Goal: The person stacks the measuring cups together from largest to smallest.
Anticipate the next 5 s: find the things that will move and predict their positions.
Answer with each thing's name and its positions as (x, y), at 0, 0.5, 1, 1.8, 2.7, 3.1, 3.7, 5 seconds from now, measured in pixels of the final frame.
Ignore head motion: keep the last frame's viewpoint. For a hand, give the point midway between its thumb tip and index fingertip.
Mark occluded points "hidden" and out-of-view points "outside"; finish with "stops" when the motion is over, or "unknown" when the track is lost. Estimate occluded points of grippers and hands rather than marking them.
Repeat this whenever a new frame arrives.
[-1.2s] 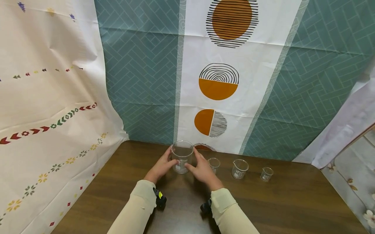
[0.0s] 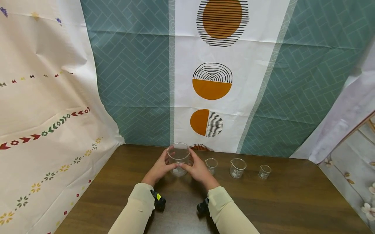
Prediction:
large glass beaker: (179, 159) (179, 162) (180, 164) (185, 172) (194, 178) (198, 182) (199, 185) (198, 186)
left hand: (174, 156) (174, 158) (175, 161) (179, 167) (189, 174) (192, 178) (193, 181) (198, 181)
right hand: (182, 155) (182, 157) (183, 160) (188, 167) (198, 175) (202, 179) (203, 182) (204, 183)

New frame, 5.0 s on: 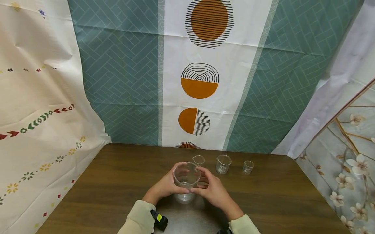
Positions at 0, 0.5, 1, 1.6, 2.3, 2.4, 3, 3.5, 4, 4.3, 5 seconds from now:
right hand: (192, 179) (196, 178) (203, 174) (212, 166) (218, 161) (218, 160) (222, 158) (220, 157) (219, 157) (217, 157) (217, 160)

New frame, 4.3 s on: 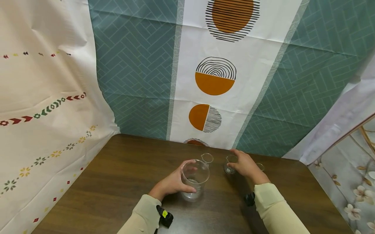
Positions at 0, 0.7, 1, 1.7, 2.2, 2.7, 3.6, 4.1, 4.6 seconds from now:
medium glass beaker: (231, 164) (230, 164) (230, 165) (231, 161) (229, 159) (225, 158) (212, 158) (202, 161) (196, 168)
right hand: (228, 157) (227, 159) (227, 159) (227, 155) (225, 153) (220, 152) (206, 152) (196, 155) (190, 162)

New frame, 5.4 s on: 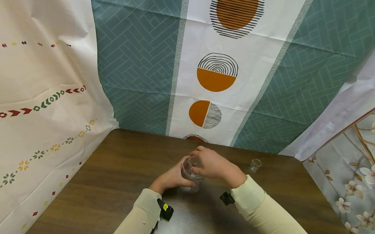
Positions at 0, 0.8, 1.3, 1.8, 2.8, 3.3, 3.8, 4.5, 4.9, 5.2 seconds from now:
medium glass beaker: (195, 168) (192, 171) (191, 172) (191, 173) (191, 175) stops
right hand: (189, 164) (186, 168) (186, 169) (185, 171) stops

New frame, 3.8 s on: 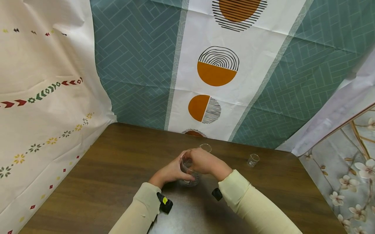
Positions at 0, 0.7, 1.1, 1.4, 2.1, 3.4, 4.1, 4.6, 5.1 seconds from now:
right hand: (184, 166) (184, 166) (183, 167) (184, 167) (185, 170) (193, 167) (202, 165) (206, 161) (209, 155)

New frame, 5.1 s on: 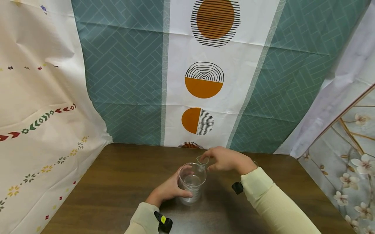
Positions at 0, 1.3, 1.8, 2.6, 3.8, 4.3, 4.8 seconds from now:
right hand: (203, 165) (201, 159) (199, 159) (198, 160) (201, 161) stops

